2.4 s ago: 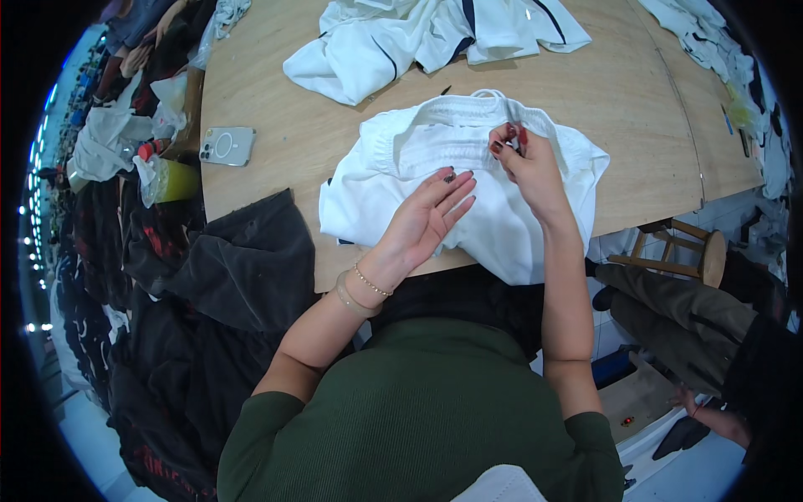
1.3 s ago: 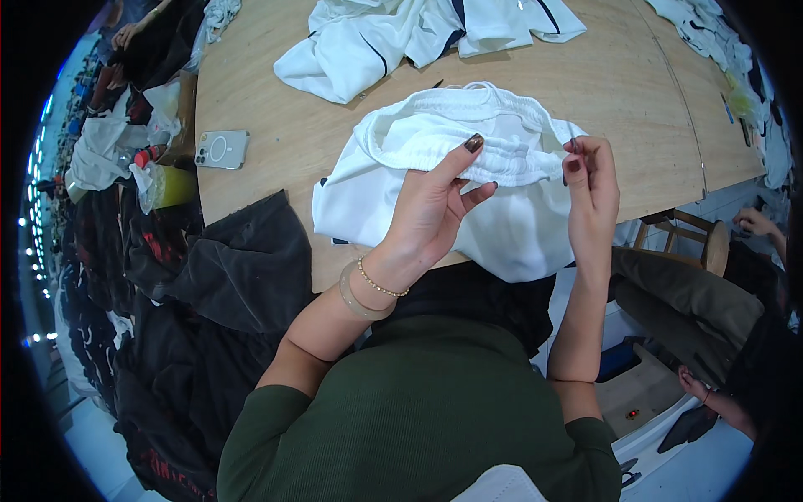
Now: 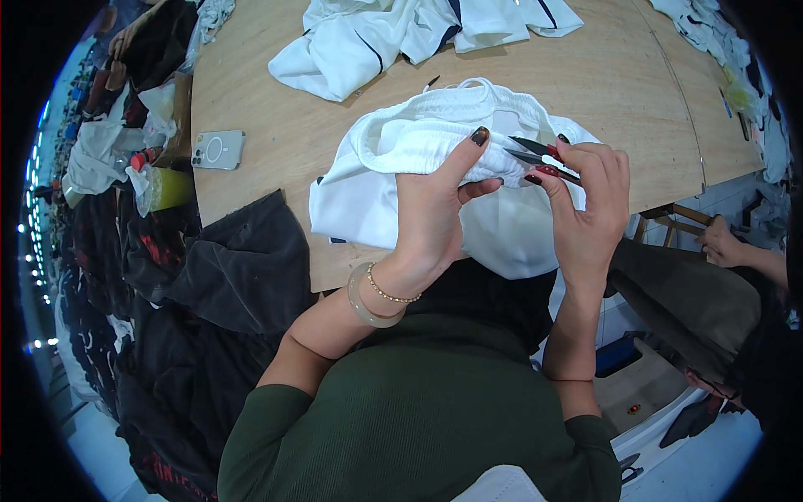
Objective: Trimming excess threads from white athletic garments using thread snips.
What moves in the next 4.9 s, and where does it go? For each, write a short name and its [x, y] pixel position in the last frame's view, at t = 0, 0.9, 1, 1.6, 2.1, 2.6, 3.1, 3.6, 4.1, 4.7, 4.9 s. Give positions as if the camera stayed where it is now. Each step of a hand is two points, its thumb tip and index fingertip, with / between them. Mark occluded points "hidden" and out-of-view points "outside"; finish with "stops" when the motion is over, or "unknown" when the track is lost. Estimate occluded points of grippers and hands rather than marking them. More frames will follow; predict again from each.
white drawstring shorts: [462, 179] [468, 177] [483, 170] [482, 175] [491, 172] [465, 172] stops
red-handled thread snips: [545, 159] [517, 171] [506, 159] [455, 152] [536, 145] [536, 161] [543, 156] [533, 158] [539, 162] [538, 162] [534, 158]
left hand: [480, 135]/[474, 122] [478, 143]/[475, 130] [460, 139]/[463, 129] [421, 121]/[437, 119] [454, 137]/[453, 120] [474, 134]/[473, 123] [482, 137]/[473, 126] [482, 136]/[470, 124] stops
right hand: [534, 171]/[558, 149] [510, 171]/[505, 145] [495, 165]/[492, 143] [474, 148]/[481, 136] [511, 143]/[526, 131] [531, 170]/[552, 164] [531, 164]/[553, 160] [528, 168]/[548, 161] [529, 172]/[553, 166] [530, 169]/[552, 162] [527, 169]/[547, 163]

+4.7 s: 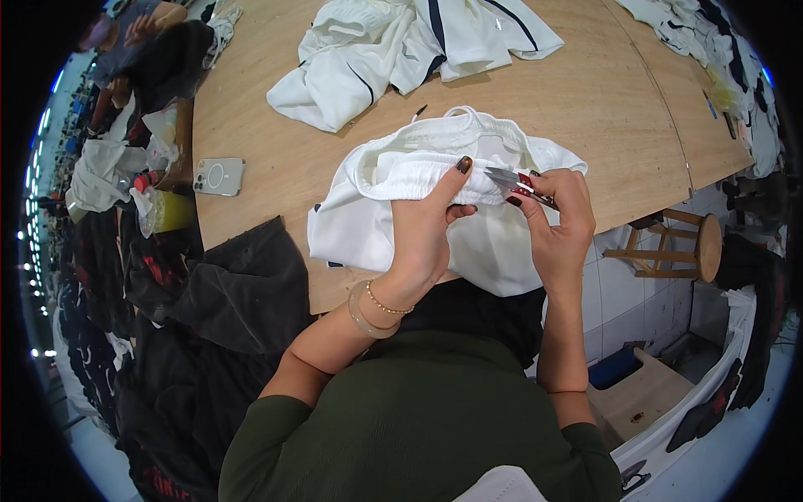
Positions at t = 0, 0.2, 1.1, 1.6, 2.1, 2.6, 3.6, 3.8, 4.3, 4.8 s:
white drawstring shorts: [452, 200] [452, 199] [454, 199] [452, 200] [455, 198] [451, 204] [445, 196] [456, 187] [441, 204] [447, 219]
red-handled thread snips: [519, 186] [516, 183] [538, 179] [512, 185] [506, 177] [597, 185] [556, 155] [585, 145] [615, 138] [598, 156]
left hand: [464, 165]/[453, 151] [463, 163]/[454, 150] [453, 153]/[455, 148] [456, 158]/[456, 149] [456, 158]/[456, 150] [275, 166]/[290, 175] [358, 154]/[359, 142] [329, 131]/[340, 120] [292, 154]/[304, 157] [398, 167]/[398, 153]
right hand: [513, 193]/[533, 185] [510, 193]/[529, 186] [527, 179]/[536, 178] [503, 195]/[524, 185] [502, 187]/[520, 178] [577, 168]/[586, 185] [555, 160]/[561, 153] [570, 139]/[572, 135] [596, 143]/[589, 138] [559, 153]/[556, 150]

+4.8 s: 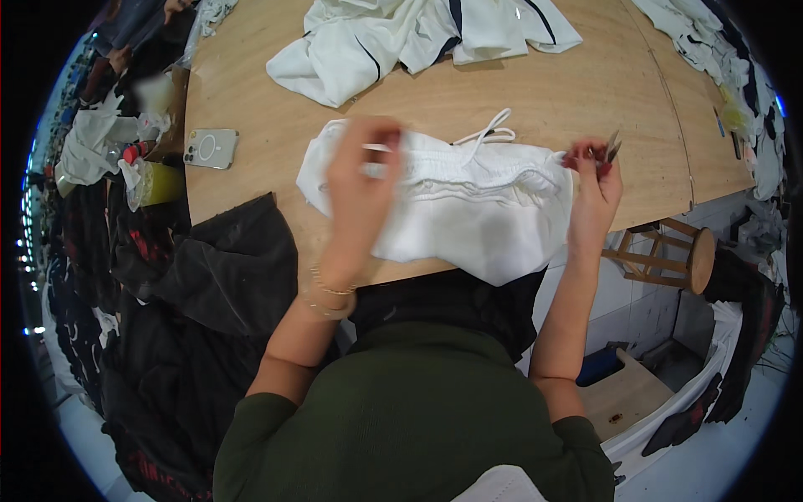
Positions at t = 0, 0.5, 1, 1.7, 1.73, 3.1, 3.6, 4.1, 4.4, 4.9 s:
red-handled thread snips: [607, 156] [553, 152] [534, 173] [487, 195] [487, 195] [496, 199] [517, 205] [496, 206] [506, 213] [498, 216]
left hand: [399, 146]/[400, 132] [462, 173]/[463, 162] [464, 160]/[460, 149] [469, 159]/[461, 141] [469, 159]/[460, 141] [455, 188]/[456, 173] [464, 176]/[465, 173] [458, 177]/[462, 170] [451, 193]/[458, 185] [451, 189]/[452, 183]
right hand: [568, 148]/[565, 144] [537, 146]/[530, 149] [538, 173]/[541, 175] [478, 197]/[494, 204] [478, 197]/[493, 203] [487, 203]/[503, 200] [506, 208]/[521, 207] [491, 208]/[505, 213] [488, 214]/[504, 214] [488, 221]/[506, 218]

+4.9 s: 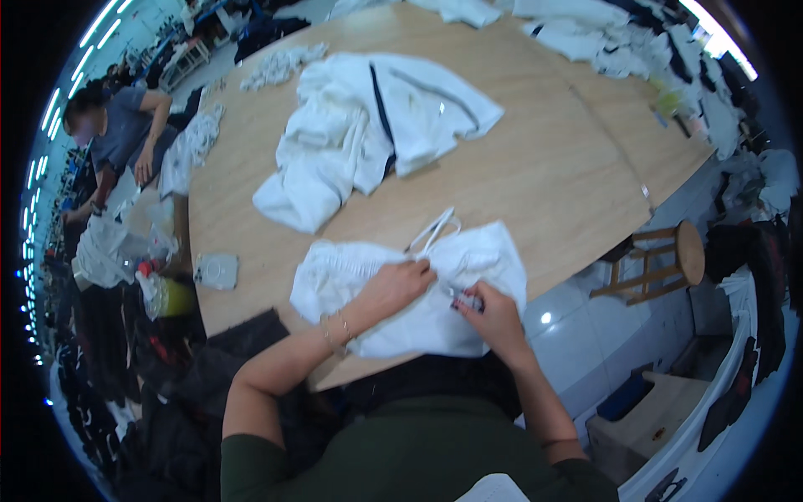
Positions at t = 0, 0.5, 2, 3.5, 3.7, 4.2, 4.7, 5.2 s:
red-handled thread snips: [464, 299] [452, 298] [472, 254] [432, 233] [429, 235] [439, 258] [430, 272] [429, 269]
left hand: [421, 286]/[422, 281] [426, 288]/[424, 280] [367, 257]/[372, 255] [374, 252]/[366, 242] [400, 259]/[388, 258] [393, 267]/[393, 263] [392, 283]/[395, 279] [388, 267]/[398, 264]
right hand: [457, 305]/[472, 298] [448, 300]/[459, 299] [470, 254]/[468, 249] [420, 245]/[423, 242] [418, 247]/[422, 245] [428, 259]/[429, 250] [436, 266]/[430, 285] [436, 267]/[431, 280]

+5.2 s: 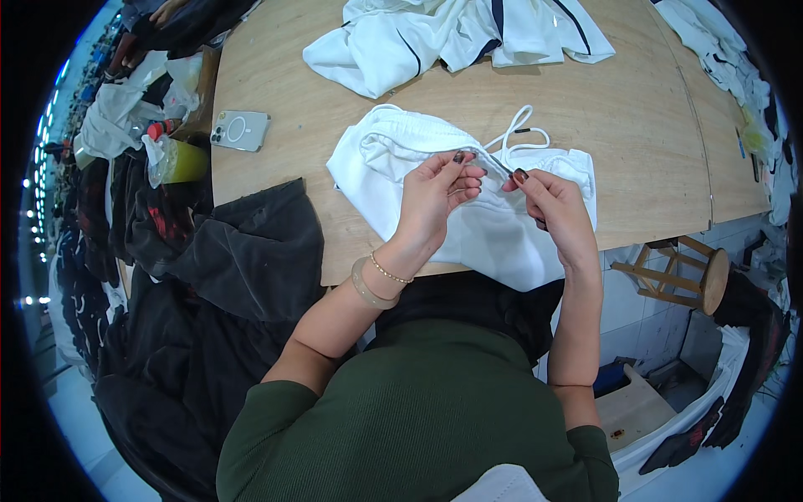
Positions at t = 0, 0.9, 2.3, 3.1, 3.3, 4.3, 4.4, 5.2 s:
red-handled thread snips: [511, 177] [486, 166] [510, 162] [465, 136] [482, 126] [488, 125] [486, 145] [441, 167]
left hand: [459, 158]/[470, 160] [460, 172]/[470, 175] [477, 216]/[480, 226] [410, 150]/[411, 146] [405, 147]/[409, 140] [411, 151]/[415, 157] [410, 152]/[413, 155] [413, 160]/[415, 161]
right hand: [521, 178]/[507, 190] [497, 171]/[496, 176] [512, 169]/[516, 175] [457, 143]/[465, 133] [464, 135]/[467, 140] [480, 138]/[478, 143] [483, 150]/[472, 160] [444, 166]/[439, 181]

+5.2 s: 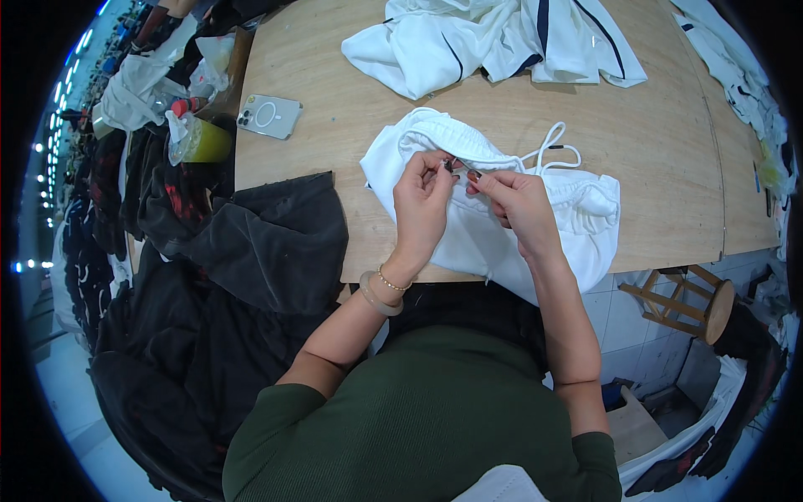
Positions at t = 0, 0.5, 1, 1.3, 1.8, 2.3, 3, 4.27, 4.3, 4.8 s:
white drawstring shorts: [492, 207] [492, 208] [494, 207] [498, 211] [517, 217] [502, 199] [501, 200] [498, 202] [502, 196] [514, 167]
red-handled thread snips: [474, 176] [473, 176] [668, 240] [660, 242] [639, 236] [623, 183] [627, 187] [618, 179] [630, 175] [626, 205]
left hand: [446, 166]/[448, 167] [442, 165]/[445, 167] [334, 137]/[328, 127] [413, 177]/[404, 176] [389, 127]/[388, 128] [392, 107]/[389, 109] [408, 119]/[399, 127] [420, 125]/[419, 109] [408, 119]/[405, 102] [379, 145]/[364, 143]
right hand: [478, 175]/[470, 190] [477, 178]/[469, 189] [662, 218]/[653, 211] [643, 224]/[636, 229] [626, 227]/[621, 218] [607, 181]/[610, 184] [613, 179]/[612, 182] [603, 193]/[612, 174] [614, 184]/[625, 168] [620, 208]/[637, 196]

